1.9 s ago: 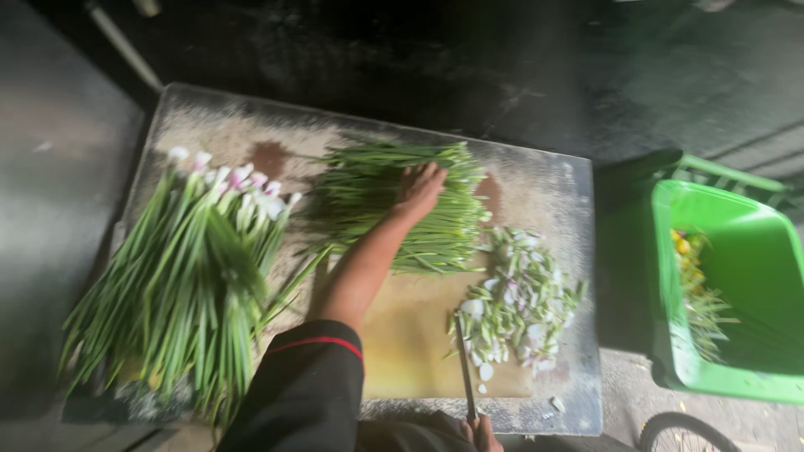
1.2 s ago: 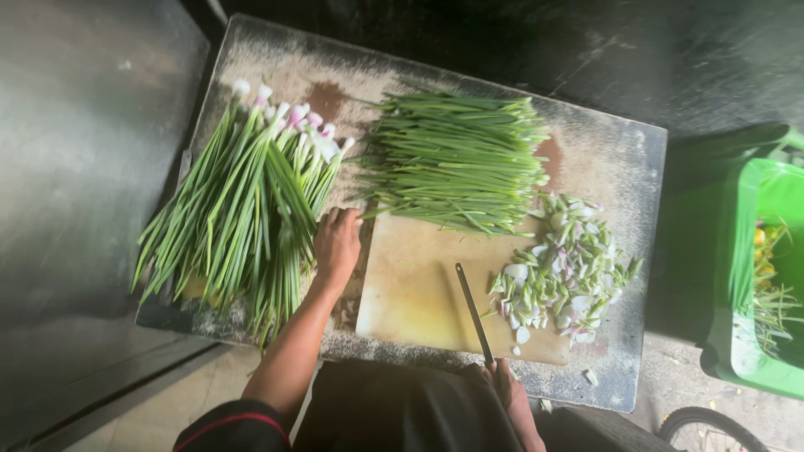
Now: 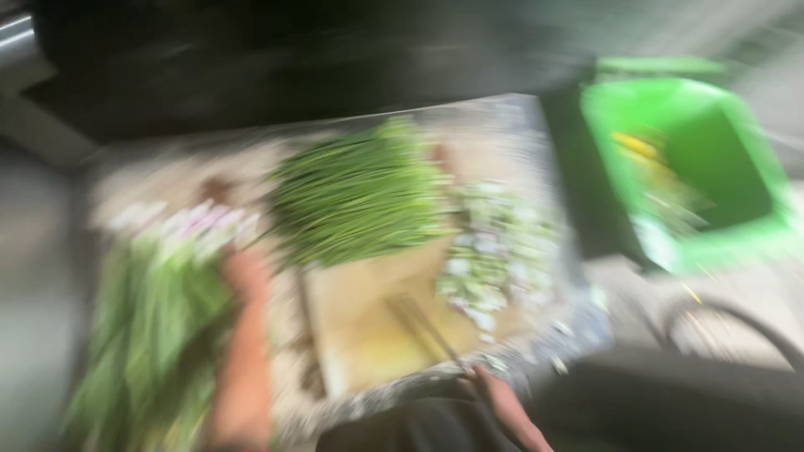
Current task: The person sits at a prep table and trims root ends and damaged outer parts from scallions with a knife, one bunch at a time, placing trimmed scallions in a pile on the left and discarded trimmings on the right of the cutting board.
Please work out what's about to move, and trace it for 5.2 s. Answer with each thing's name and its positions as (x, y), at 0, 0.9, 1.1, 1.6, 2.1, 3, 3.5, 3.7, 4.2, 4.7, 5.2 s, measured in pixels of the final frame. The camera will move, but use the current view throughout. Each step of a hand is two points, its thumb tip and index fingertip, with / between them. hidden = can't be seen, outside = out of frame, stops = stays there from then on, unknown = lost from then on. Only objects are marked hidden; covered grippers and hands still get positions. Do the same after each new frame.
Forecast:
kitchen knife: (440, 339) (468, 333) (461, 339) (442, 325) (438, 326) (428, 329) (441, 340) (419, 333) (468, 322) (444, 315) (442, 318)
leafy scallion with white bulb: hidden hidden (364, 304) (358, 304) (353, 302) (348, 304) (344, 309) (344, 317) (333, 321) (331, 195) hidden
left hand: (259, 246)/(239, 234) (448, 278)/(453, 264) (408, 324)/(418, 311) (417, 320)/(423, 317) (409, 321)/(417, 312) (400, 325)/(406, 317) (394, 322)/(396, 318) (397, 328)/(399, 321) (379, 331)/(381, 318) (373, 196)/(375, 182) (369, 175)/(354, 154)
right hand: (472, 372)/(466, 378) (494, 374)/(498, 371) (491, 372)/(487, 369) (476, 369)/(484, 361) (475, 371)/(482, 364) (465, 372)/(474, 367) (471, 387)/(478, 381) (453, 380)/(461, 374) (482, 369)/(492, 366) (464, 369)/(472, 362) (452, 365)/(460, 348)

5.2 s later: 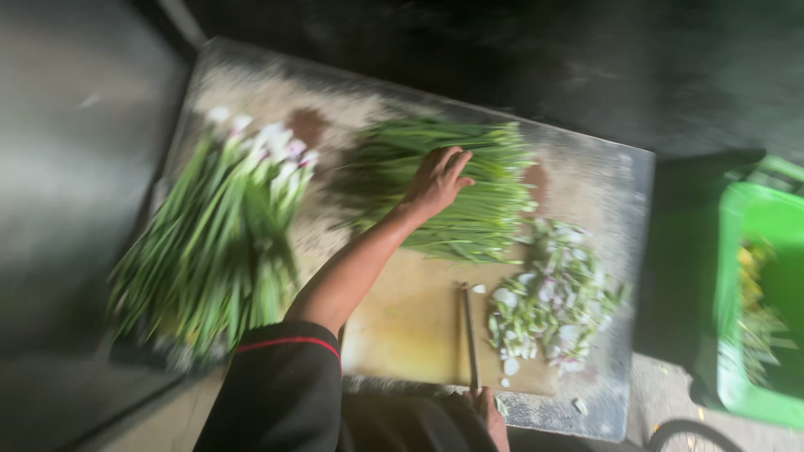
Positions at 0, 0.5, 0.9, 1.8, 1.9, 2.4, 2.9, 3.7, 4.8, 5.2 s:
kitchen knife: (471, 344) (471, 335) (481, 354) (494, 400) (477, 385) (468, 375) (445, 355) (507, 365) (464, 341) (473, 355)
slender scallion with small white bulb: hidden (263, 220) (391, 314) (398, 325) (395, 324) (384, 318) (376, 316) (371, 304) hidden hidden
thin scallion: hidden hidden hidden hidden hidden hidden hidden hidden (287, 232) (367, 283)
left hand: (472, 179)/(467, 152) (291, 200)/(278, 192) (451, 350)/(457, 346) (445, 356)/(453, 352) (444, 356)/(453, 351) (430, 352)/(440, 346) (417, 344)/(429, 338) (410, 308)/(405, 300) (301, 201)/(285, 197) (396, 279)/(412, 274)
right hand: (463, 394)/(477, 381) (464, 387)/(478, 373) (481, 417)/(492, 417) (513, 446)/(525, 444) (503, 435)/(512, 431) (492, 426)/(501, 424) (467, 412)/(479, 409) (500, 416)/(510, 419) (464, 394)/(474, 386) (474, 412)/(484, 415)

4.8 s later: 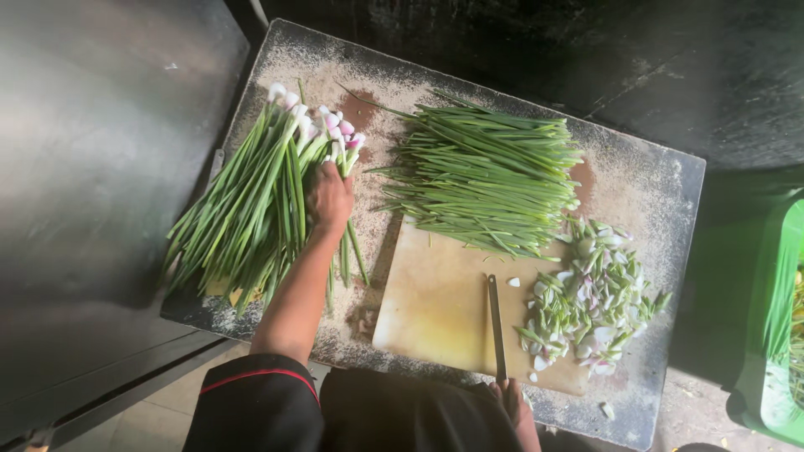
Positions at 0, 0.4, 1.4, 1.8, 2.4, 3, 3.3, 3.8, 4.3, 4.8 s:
kitchen knife: (496, 331) (506, 345) (499, 361) (521, 398) (492, 377) (501, 350) (498, 346) (497, 341) (498, 343) (506, 353)
thin scallion: (337, 207) (411, 262) (448, 287) (443, 279) (438, 272) (460, 213) (501, 161) hidden hidden hidden
short thin scallion: hidden hidden hidden hidden hidden hidden hidden (329, 214) (346, 191) (440, 300)
left hand: (353, 178)/(337, 173) (439, 262)/(456, 258) (471, 326)/(482, 324) (462, 320)/(475, 316) (468, 320)/(473, 308) (488, 229)/(495, 221) (540, 186)/(548, 162) (353, 202)/(341, 181) (389, 168)/(388, 162) (473, 336)/(478, 335)
right hand: (493, 383)/(503, 376) (504, 400)/(513, 404) (513, 421)/(523, 422) outside (498, 436)/(508, 435) (501, 409)/(512, 416) (498, 403)/(508, 408) (493, 396)/(504, 402) (497, 398)/(506, 398) (517, 412)/(528, 412)

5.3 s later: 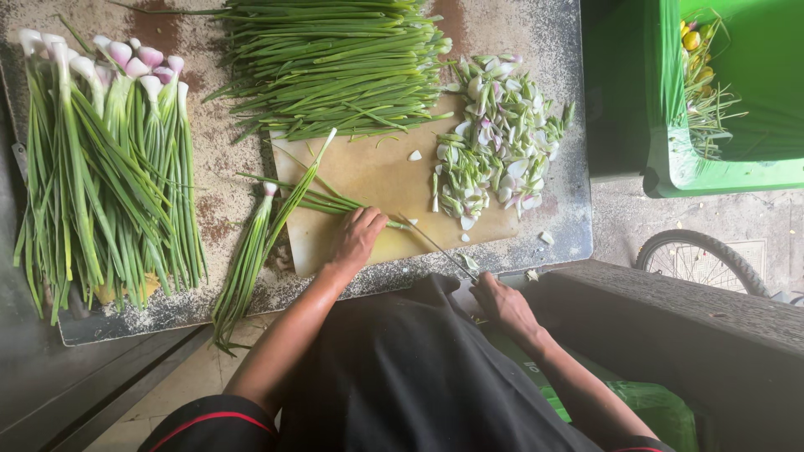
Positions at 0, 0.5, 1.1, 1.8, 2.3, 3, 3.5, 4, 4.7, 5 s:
kitchen knife: (442, 251) (444, 253) (437, 235) (430, 210) (434, 210) (428, 227) (442, 257) (453, 265) (453, 229) (424, 229)
short thin scallion: (333, 205) (325, 202) (315, 198) (302, 7) hidden hidden hidden hidden hidden hidden
long scallion with narrow white tip: (297, 195) (297, 195) (297, 195) (297, 195) (246, 89) (351, 188) (347, 189) (334, 184) (326, 196) (324, 152)
left hand: (381, 226)/(385, 218) (366, 223)/(374, 214) (361, 218)/(357, 197) (356, 7)/outside (249, 34)/(217, 33) (388, 217)/(395, 213) (386, 215)/(390, 210) (371, 205)/(375, 195) (370, 216)/(371, 205) (354, 153)/(361, 143)
right hand: (472, 291)/(483, 286) (468, 297)/(477, 290) (451, 287)/(462, 281) (438, 262)/(447, 262) (444, 260)/(454, 257) (449, 280)/(456, 274) (469, 301)/(478, 293) (472, 306)/(480, 300) (459, 282)/(470, 280) (441, 291)/(446, 282)

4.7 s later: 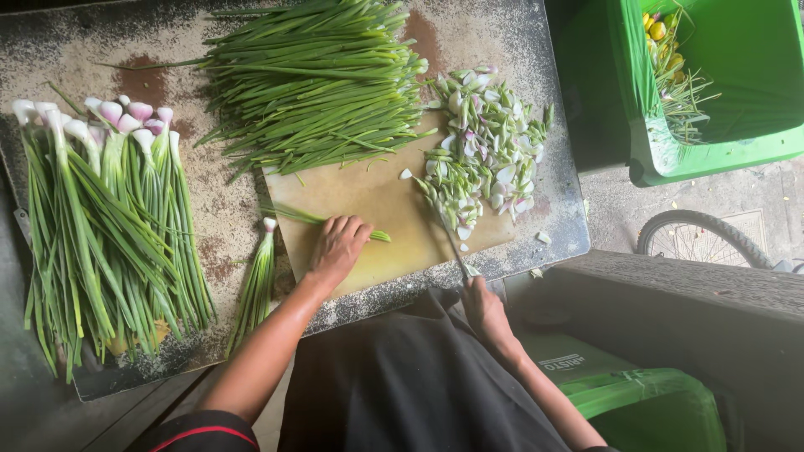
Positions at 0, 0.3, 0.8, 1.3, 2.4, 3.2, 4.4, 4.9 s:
kitchen knife: (451, 241) (423, 245) (424, 242) (416, 235) (404, 246) (431, 273) (421, 233) (428, 227)
long scallion with narrow white tip: (324, 223) (318, 181) (284, 117) hidden hidden hidden hidden hidden
bushy scallion with pink bulb: (256, 289) (256, 289) (256, 289) (251, 283) (308, 232) (309, 229) (282, 222) (282, 71)
left hand: (369, 239)/(369, 229) (347, 180)/(352, 170) (336, 139)/(319, 114) (275, 240)/(264, 229) (377, 247)/(385, 240) (366, 246)/(369, 241) (346, 223)/(342, 206) (372, 58)/(356, 15)
right hand: (463, 292)/(473, 289) (447, 303)/(451, 294) (453, 279)/(447, 288) (440, 284)/(452, 280) (445, 283)/(454, 276) (462, 311)/(470, 299) (446, 281)/(456, 277) (436, 274)/(450, 267)

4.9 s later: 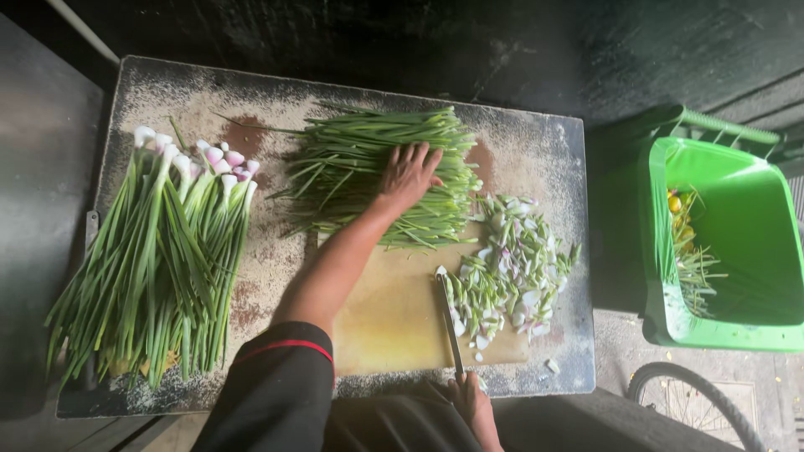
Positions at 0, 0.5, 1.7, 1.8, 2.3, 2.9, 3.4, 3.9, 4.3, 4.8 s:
kitchen knife: (451, 328) (446, 325) (445, 360) (435, 349) (431, 352) (436, 367) (395, 339) (406, 326) (458, 323) (455, 325)
scallion with small white bulb: hidden (241, 244) (352, 322) (352, 323) (347, 322) (332, 318) (319, 317) (309, 316) (333, 215) hidden
left hand: (448, 177)/(444, 143) (282, 207)/(263, 188) (415, 345)/(419, 342) (414, 345)/(418, 344) (404, 340)/(409, 338) (391, 341)/(396, 336) (380, 332)/(376, 331) (354, 329)/(361, 315) (363, 221)/(370, 213) (435, 241)/(441, 197)
right hand: (448, 377)/(463, 374) (440, 374)/(452, 366) (470, 401)/(476, 396) (465, 395)/(474, 391) (469, 405)/(479, 401) (474, 420)/(479, 419) (424, 389)/(436, 384) (422, 385)/(435, 378) (451, 381)/(461, 389) (447, 378)/(456, 383)

